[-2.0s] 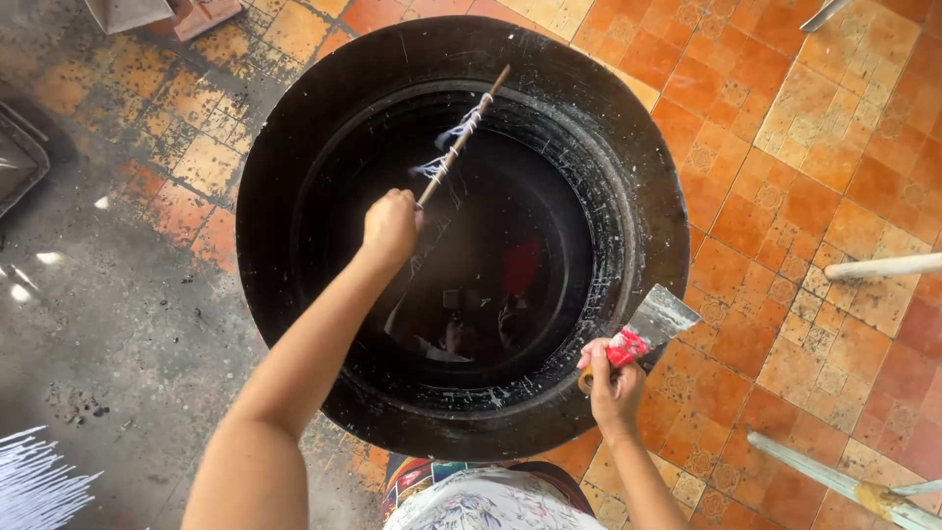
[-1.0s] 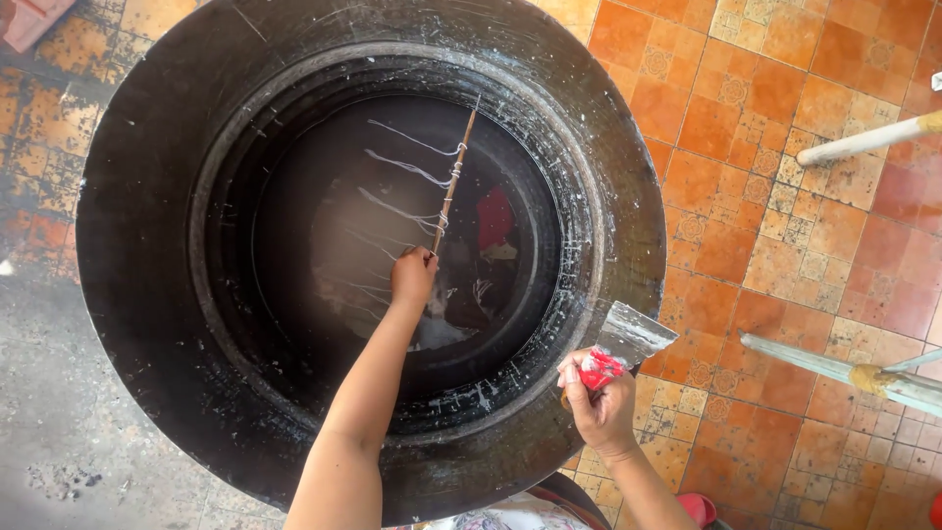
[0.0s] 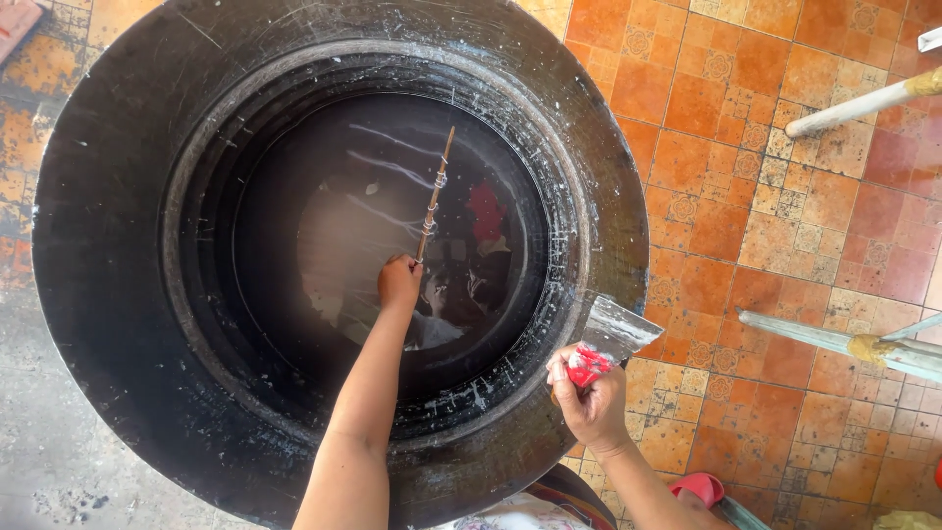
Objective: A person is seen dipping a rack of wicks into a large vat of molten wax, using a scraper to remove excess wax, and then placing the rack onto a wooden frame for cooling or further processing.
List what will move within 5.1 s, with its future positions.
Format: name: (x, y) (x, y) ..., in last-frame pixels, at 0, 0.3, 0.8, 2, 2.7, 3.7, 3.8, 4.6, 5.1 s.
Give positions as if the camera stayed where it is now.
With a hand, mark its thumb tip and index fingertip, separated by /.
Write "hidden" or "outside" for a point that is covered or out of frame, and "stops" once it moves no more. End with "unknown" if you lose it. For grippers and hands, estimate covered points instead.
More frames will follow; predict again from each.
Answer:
wooden stick with white wicks: (430, 219) (428, 231) (379, 296) (344, 422) (327, 411) (355, 407) (351, 405) (355, 431) (369, 417)
metal scraper with red handle: (596, 353) (600, 359) (575, 183) (465, 304) (451, 304) (475, 280) (475, 280) (487, 288) (506, 267)
left hand: (419, 265)/(414, 271) (415, 281)/(409, 280) (336, 363)/(329, 359) (330, 465)/(323, 447) (429, 380)/(419, 367) (261, 485)/(240, 456) (278, 476)/(257, 448) outside/(177, 510) outside/(181, 523)
right hand: (557, 363)/(551, 384) (558, 370)/(552, 386) (545, 232)/(549, 220) (516, 345)/(500, 306) (497, 351)/(484, 316) (519, 327)/(506, 299) (513, 331)/(502, 300) (531, 337)/(515, 305) (536, 322)/(527, 282)

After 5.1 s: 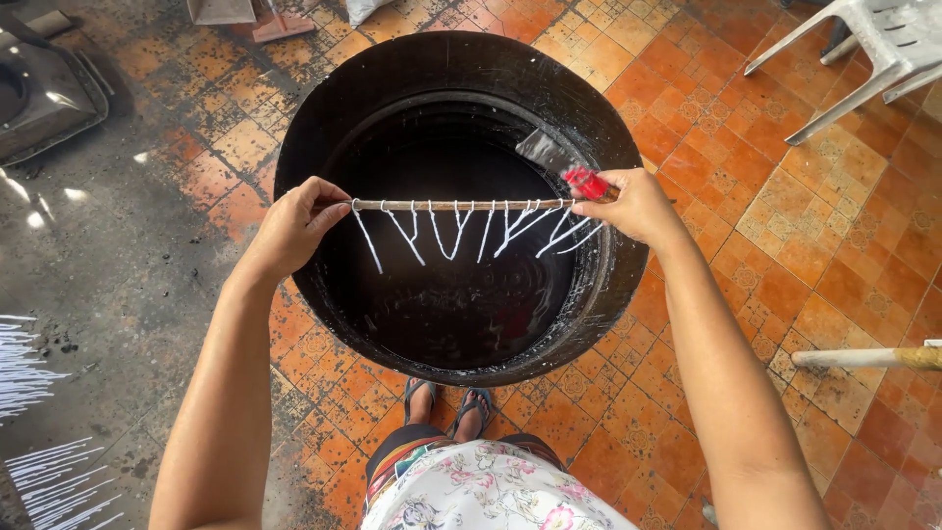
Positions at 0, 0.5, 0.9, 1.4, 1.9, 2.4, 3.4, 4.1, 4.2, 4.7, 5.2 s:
wooden stick with white wicks: (465, 206) (492, 205) (496, 187) (495, 179) (490, 161) (488, 143) (484, 132) stops
metal scraper with red handle: (571, 172) (613, 176) (648, 226) (595, 226) (561, 243) (546, 252) (534, 282) (515, 244) (513, 263) (516, 203) (507, 272)
left hand: (345, 208)/(346, 200) (349, 204)/(345, 198) (347, 197)/(344, 194) (342, 194)/(338, 193) (332, 175)/(328, 172) (325, 166)/(321, 165) (312, 169)/(311, 168) (317, 166)/(315, 164) (317, 166)/(315, 166) (320, 172)/(318, 172) (312, 171)/(310, 171)
right hand: (572, 211)/(576, 193) (603, 205)/(606, 192) (637, 244)/(620, 249) (586, 233)/(586, 248) (552, 250)/(563, 268) (544, 259)/(546, 282) (534, 289)/(551, 298) (512, 254)/(528, 266) (513, 274)/(529, 283) (510, 218)/(525, 230) (508, 281)/(523, 289)

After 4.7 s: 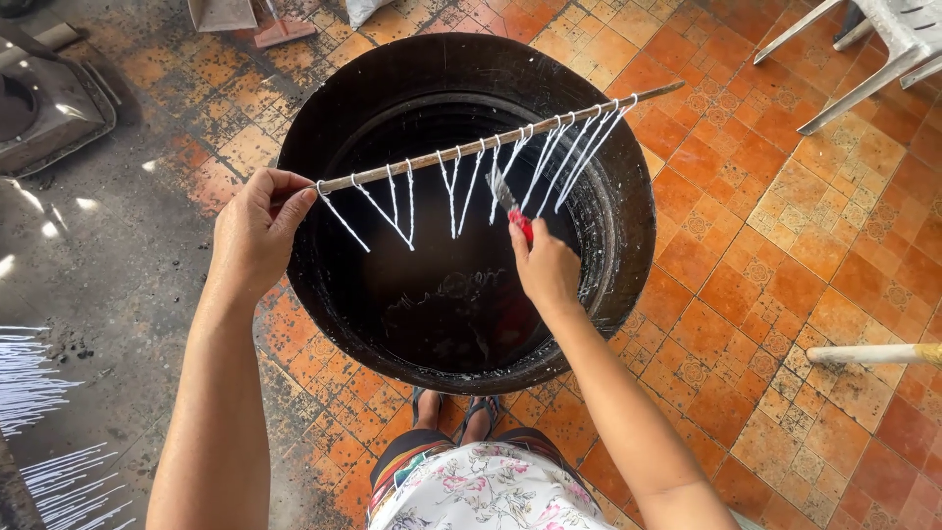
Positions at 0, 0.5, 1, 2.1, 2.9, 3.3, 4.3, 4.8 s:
wooden stick with white wicks: (478, 146) (473, 143) (478, 149) (485, 149) (481, 160) (484, 151) (494, 135) (507, 141)
metal scraper with red handle: (514, 212) (508, 279) (546, 191) (532, 293) (607, 144) (587, 188) (514, 254) (488, 242)
left hand: (308, 192)/(306, 192) (300, 191)/(298, 191) (307, 196)/(306, 196) (305, 196)/(305, 196) (306, 207)/(305, 207) (309, 202)/(308, 202) (313, 197)/(311, 196) (325, 203)/(323, 202)
right hand: (507, 228)/(524, 238) (509, 289)/(525, 295) (544, 216)/(550, 221) (538, 303)/(552, 309) (575, 169)/(574, 172) (574, 210)/(558, 225) (506, 270)/(519, 273) (481, 258)/(505, 264)

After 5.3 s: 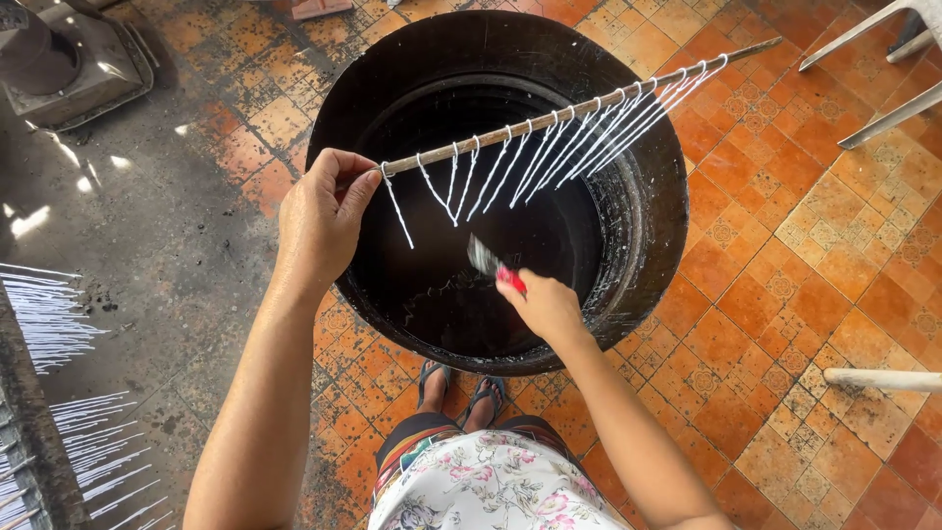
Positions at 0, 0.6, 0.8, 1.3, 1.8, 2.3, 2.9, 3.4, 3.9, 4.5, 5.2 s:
wooden stick with white wicks: (553, 118) (563, 119) (564, 122) (571, 123) (584, 119) (589, 118) (580, 144) (577, 143) (583, 129) (580, 115) (584, 110)
metal scraper with red handle: (500, 271) (490, 303) (483, 247) (474, 268) (574, 230) (550, 261) (642, 148) (666, 165) (563, 219) (635, 224) (570, 267)
left hand: (373, 174)/(370, 173) (380, 178)/(376, 177) (382, 179)/(379, 178) (388, 179)/(385, 178) (400, 172)/(395, 174) (401, 177)/(397, 175) (401, 187)/(397, 188) (400, 188)/(399, 189) (396, 181)/(392, 182) (391, 169)/(387, 171) (388, 165)/(384, 166)
right hand: (499, 286)/(519, 292) (494, 317)/(512, 320) (480, 272)/(494, 271) (470, 285)/(493, 285) (568, 249)/(572, 259) (544, 275)/(562, 286) (595, 183)/(598, 180) (619, 189)/(619, 193) (551, 237)/(560, 247) (622, 239)/(620, 243) (565, 279)/(581, 288)

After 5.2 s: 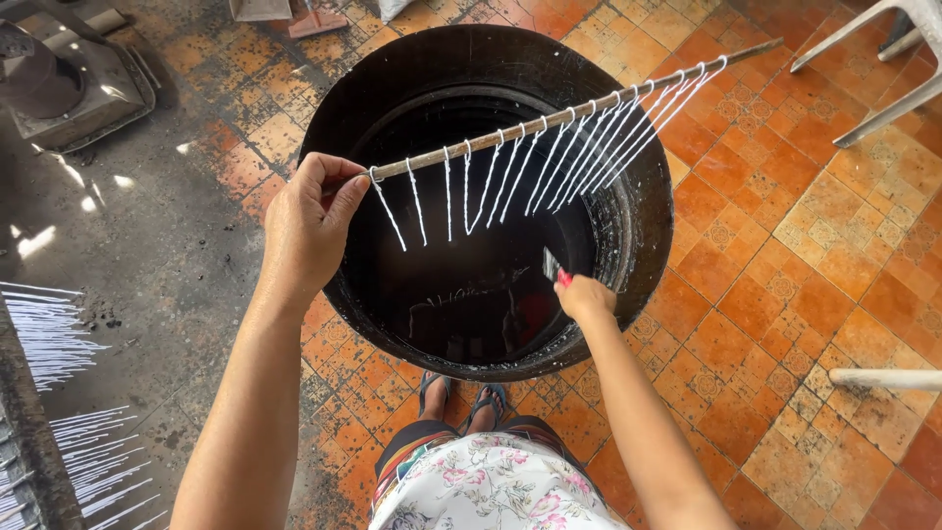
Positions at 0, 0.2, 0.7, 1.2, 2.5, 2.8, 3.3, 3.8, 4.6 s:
wooden stick with white wicks: (549, 121) (536, 134) (508, 138) (421, 160) outside outside outside outside outside
metal scraper with red handle: (559, 274) (556, 266) (658, 68) (564, 103) (263, 527) outside outside outside outside
left hand: (361, 179)/(358, 180) (356, 184)/(353, 182) (330, 211)/(330, 211) (160, 349)/(156, 341) outside outside outside outside outside
right hand: (554, 286)/(571, 294) (556, 300)/(567, 310) (619, 113)/(628, 87) (517, 151)/(532, 109) outside outside outside outside outside

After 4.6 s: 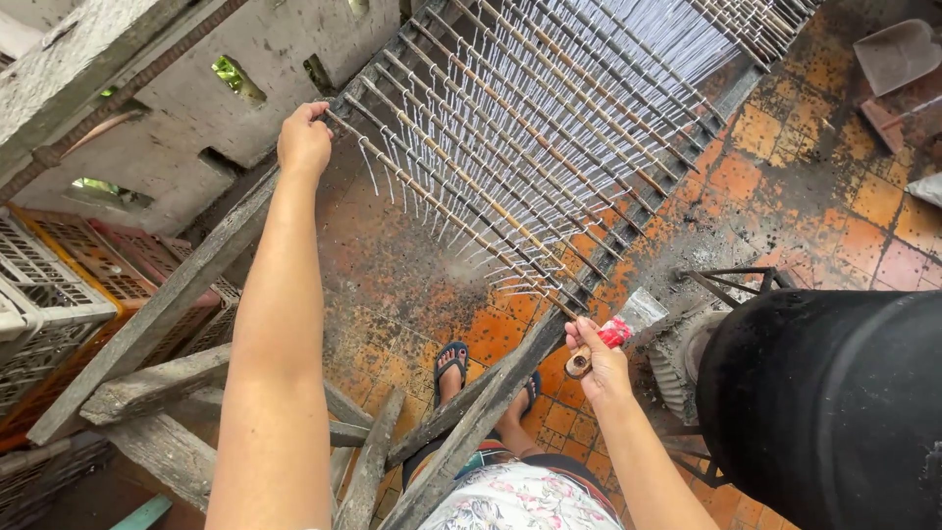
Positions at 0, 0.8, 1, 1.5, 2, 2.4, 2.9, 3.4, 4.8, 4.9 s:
wooden stick with white wicks: (453, 216) (429, 186) (429, 186) (429, 186) (429, 186) (429, 186) hidden hidden hidden hidden
metal scraper with red handle: (618, 330) (716, 416) (798, 500) outside outside outside (884, 529) outside outside outside
left hand: (317, 128)/(328, 112) (395, 248)/(385, 227) (602, 343)/(607, 328) outside outside outside outside outside outside outside
right hand: (580, 320)/(583, 322) (692, 398)/(681, 395) (804, 491)/(763, 471) outside outside outside outside outside outside outside

